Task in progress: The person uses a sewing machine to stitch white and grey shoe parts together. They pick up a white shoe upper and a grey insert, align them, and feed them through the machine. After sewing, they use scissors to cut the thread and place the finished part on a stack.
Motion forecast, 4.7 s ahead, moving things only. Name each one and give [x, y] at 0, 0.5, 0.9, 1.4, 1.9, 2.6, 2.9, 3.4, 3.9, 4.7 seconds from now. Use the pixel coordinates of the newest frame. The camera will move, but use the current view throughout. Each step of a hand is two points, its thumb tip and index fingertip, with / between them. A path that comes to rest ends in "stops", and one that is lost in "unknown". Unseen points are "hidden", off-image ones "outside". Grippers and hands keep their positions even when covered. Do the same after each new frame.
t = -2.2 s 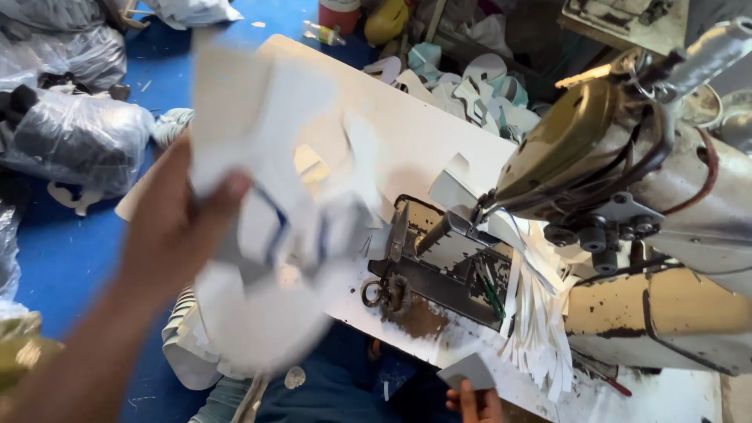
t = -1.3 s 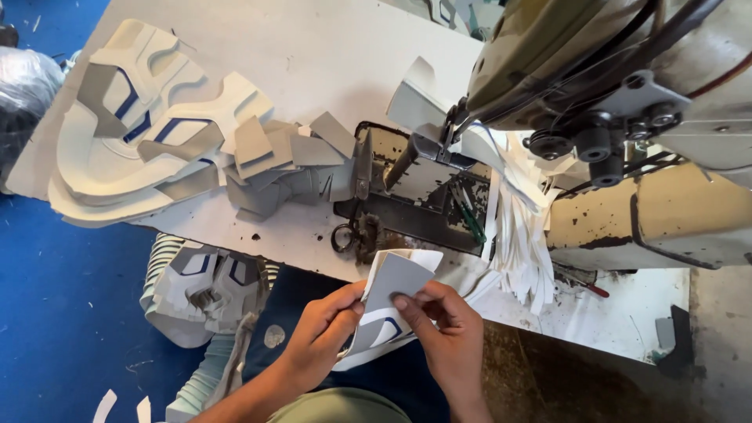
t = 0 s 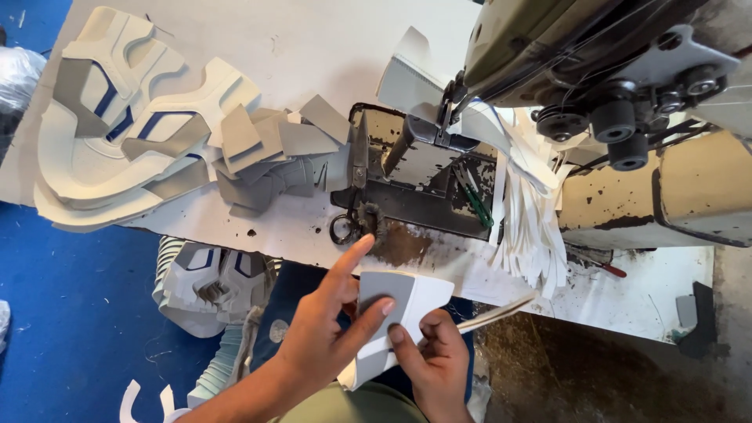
white shoe upper with blue stripes: [429, 92] [429, 92] [429, 92] [429, 92] [429, 92] [429, 92] [429, 92] [362, 70] outside hidden
white shoe upper with blue stripes: [399, 329] [428, 274] [425, 181] [425, 177] [435, 160] [458, 145] [440, 112] [441, 88] stops
grey insert piece: [384, 300] [415, 232] [418, 137] [419, 120] [427, 96] [415, 118] [415, 105] [415, 87] stops
black-handled scissors: [356, 202] [356, 202] [356, 202] [356, 202] [356, 202] [353, 196] [351, 193] [349, 189] [375, 185] [355, 177]
left hand: [381, 307]/[368, 248] [417, 246]/[429, 211] [423, 150]/[434, 122] [419, 150]/[425, 117] [427, 114]/[438, 85] [437, 118]/[440, 75] [428, 101]/[425, 59] [328, 26]/[324, 30] [345, 47]/[348, 4] [324, 94]/[310, 72]
right hand: [398, 331]/[408, 319] [428, 277]/[454, 245] [430, 191]/[448, 172] [434, 186]/[464, 164] [451, 166]/[465, 147] [509, 183]/[525, 164] [511, 191]/[519, 180] [343, 217]/[367, 198] [361, 216]/[370, 208] [360, 208]/[376, 207]

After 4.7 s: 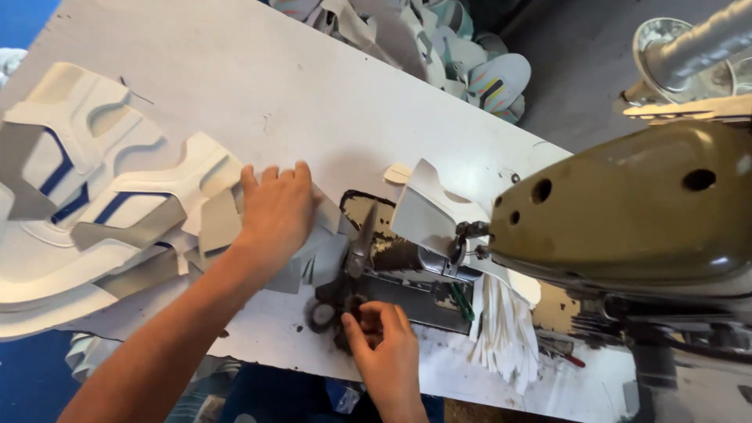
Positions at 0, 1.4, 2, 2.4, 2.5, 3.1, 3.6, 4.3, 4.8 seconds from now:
white shoe upper with blue stripes: [94, 200] [231, 305] [372, 385] [381, 410] [381, 413] [395, 409] outside [421, 335] [421, 313]
grey insert piece: hidden [443, 381] [411, 404] [403, 405] [401, 406] [391, 413] [411, 413] [426, 270] [423, 249]
black-handled scissors: [347, 284] hidden [326, 248] stops
left hand: [321, 194]/[307, 168] [137, 417]/[112, 364] outside/[379, 406] outside/[393, 420] outside/[395, 422] outside outside/[440, 419] [432, 291]/[451, 257] [427, 281]/[435, 242]
right hand: [348, 319]/[364, 315] [445, 385]/[448, 374] outside/[424, 404] outside/[415, 408] outside/[417, 408] outside outside/[426, 409] [429, 316]/[440, 291] [439, 306]/[464, 281]

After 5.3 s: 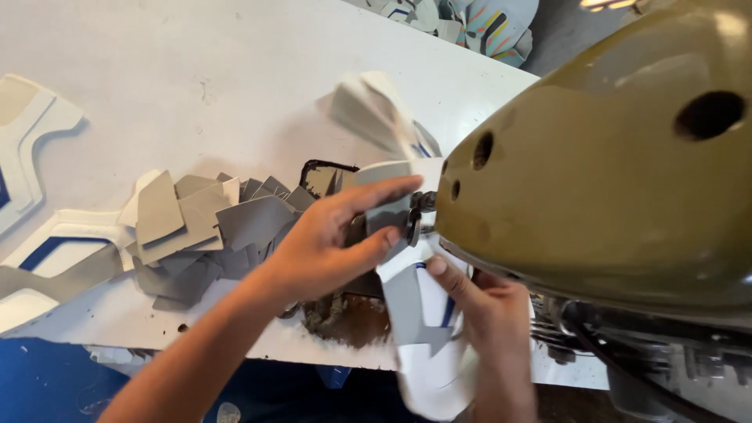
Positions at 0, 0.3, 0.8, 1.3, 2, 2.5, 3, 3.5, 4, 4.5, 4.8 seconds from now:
white shoe upper with blue stripes: [378, 115] [378, 115] [378, 115] [304, 120] [193, 47] [175, 70] hidden hidden hidden hidden hidden
white shoe upper with blue stripes: [421, 288] [420, 264] [397, 198] [404, 190] stops
white shoe upper with blue stripes: [41, 223] [41, 223] [41, 223] [41, 223] [41, 223] [41, 223] [41, 223] [41, 223] outside [197, 392] [342, 370]
grey insert piece: [358, 115] [358, 115] [358, 115] [295, 168] hidden hidden hidden hidden hidden hidden hidden
grey insert piece: [385, 202] [363, 208] [373, 193] [374, 201] stops
grey insert piece: hidden hidden hidden hidden hidden hidden hidden [328, 348] [377, 357] [444, 364] [506, 381]
black-handled scissors: [322, 225] [322, 225] [322, 225] [328, 260] [377, 282] [344, 296] [311, 281] [315, 288] stops
left hand: [397, 246]/[419, 190] [383, 253]/[389, 195] [397, 229]/[390, 168] [293, 106]/[274, 104] [279, 179]/[274, 140] [264, 169]/[246, 141] [236, 242]/[219, 216] [86, 217]/[15, 194] outside outside [298, 389]/[306, 358]
right hand: [439, 263]/[445, 237] [446, 256]/[452, 234] [489, 239]/[509, 213] [289, 310]/[325, 292] [335, 337]/[339, 331] [307, 318]/[313, 311] [296, 327]/[316, 305] [333, 361]/[338, 346] [384, 368]/[386, 356] [452, 376]/[451, 365] [508, 396]/[507, 382]

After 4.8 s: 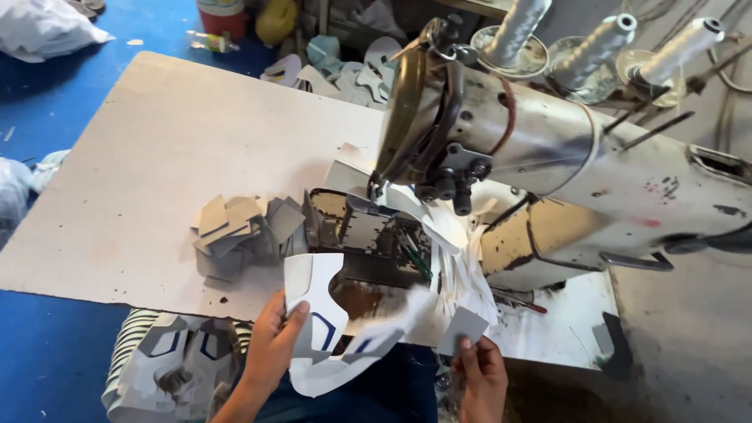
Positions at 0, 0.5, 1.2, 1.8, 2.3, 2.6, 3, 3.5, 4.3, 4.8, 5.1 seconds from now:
white shoe upper with blue stripes: [335, 329] [326, 328] [351, 346] [350, 351] [355, 349] [358, 353] [369, 331] [368, 265] [370, 247] [394, 233] [396, 207]
grey insert piece: [463, 331] [426, 334] [390, 313] [343, 313] [340, 319] [340, 321] [352, 287] [357, 203] [361, 185] [365, 181] [363, 177]
left hand: [302, 302]/[308, 290] [290, 304]/[293, 295] [321, 325]/[328, 317] [315, 336]/[335, 322] [324, 341]/[337, 332] [329, 335]/[334, 315] [348, 299]/[360, 273] [357, 216]/[367, 195] [361, 204]/[364, 184] [371, 189]/[381, 170] [377, 196]/[377, 169]
right hand: [465, 340]/[466, 335] [430, 338]/[430, 334] [399, 329]/[399, 321] [350, 328]/[353, 316] [351, 346]/[364, 341] [351, 352]/[363, 343] [362, 327]/[378, 306] [367, 247]/[378, 235] [381, 243]/[394, 229] [403, 227]/[407, 226] [415, 197]/[429, 172]

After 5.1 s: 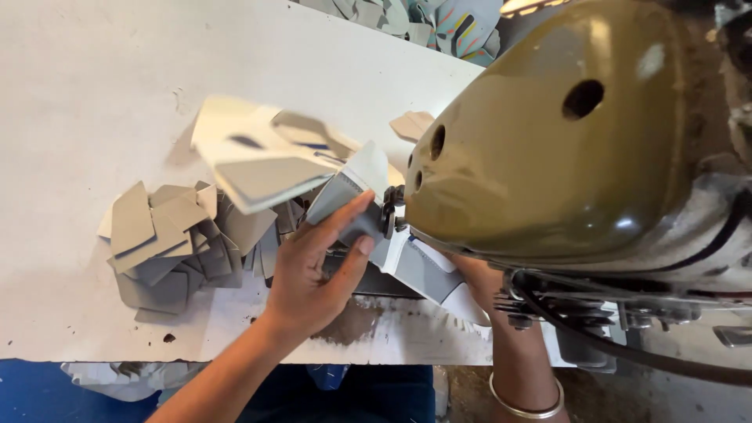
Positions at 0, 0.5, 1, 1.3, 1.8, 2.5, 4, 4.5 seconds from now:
white shoe upper with blue stripes: [273, 150] [273, 150] [237, 155] [142, 45] [65, 82] hidden hidden hidden
white shoe upper with blue stripes: [399, 241] [371, 175] [352, 186] stops
grey insert piece: [347, 209] [348, 179] [318, 188] stops
black-handled scissors: hidden hidden [300, 275] [344, 285] [330, 262] [327, 241] stops
stack of white shoe uppers: [143, 368] [143, 368] [143, 368] [143, 368] [143, 368] [143, 368] [135, 406] outside
left hand: [369, 245]/[369, 197] [365, 211]/[359, 165] [264, 141]/[247, 104] [252, 164]/[239, 109] [211, 125]/[180, 89] [85, 389]/[58, 384] outside outside
right hand: [429, 230]/[452, 184] [479, 308]/[484, 310] [285, 308]/[307, 295] [303, 330]/[314, 326] [300, 299]/[304, 300] [173, 399]/[176, 381] [138, 409]/[138, 388] outside

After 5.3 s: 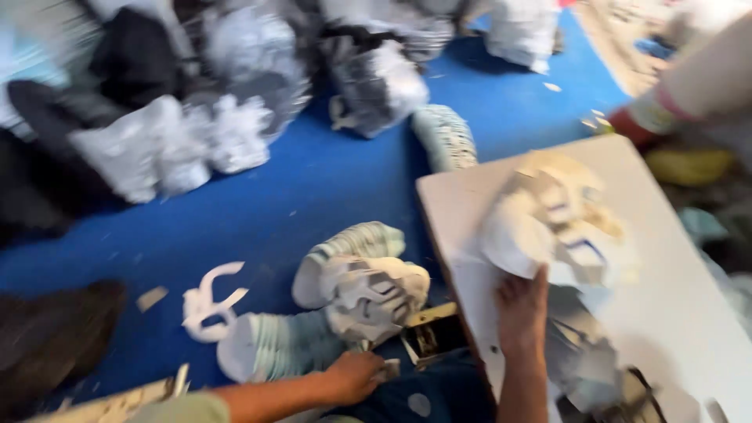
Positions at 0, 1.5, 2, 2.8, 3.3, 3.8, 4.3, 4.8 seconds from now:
stack of white shoe uppers: [555, 223] [526, 213] [526, 213] [531, 218] [499, 198] [521, 188] [527, 196] [527, 196]
small stack of white shoe uppers: [374, 296] [347, 263] [382, 295] [558, 209] [517, 186] [536, 175] [530, 179] [530, 179]
white shoe upper with blue stripes: hidden hidden hidden [556, 213] [505, 186] [522, 173] [523, 175] [547, 271]
left hand: [378, 380]/[382, 367] [366, 285]/[366, 263] [365, 331]/[371, 309] [543, 228]/[551, 171] [490, 183]/[488, 144] [507, 184]/[501, 138] [508, 179]/[503, 116] [524, 266]/[530, 248]
right hand: [542, 271]/[523, 267] [426, 270]/[422, 264] [413, 300]/[422, 269] [543, 241]/[512, 254] [497, 222]/[515, 236] [540, 337]/[590, 348] [545, 337]/[568, 340] [583, 355]/[585, 351]

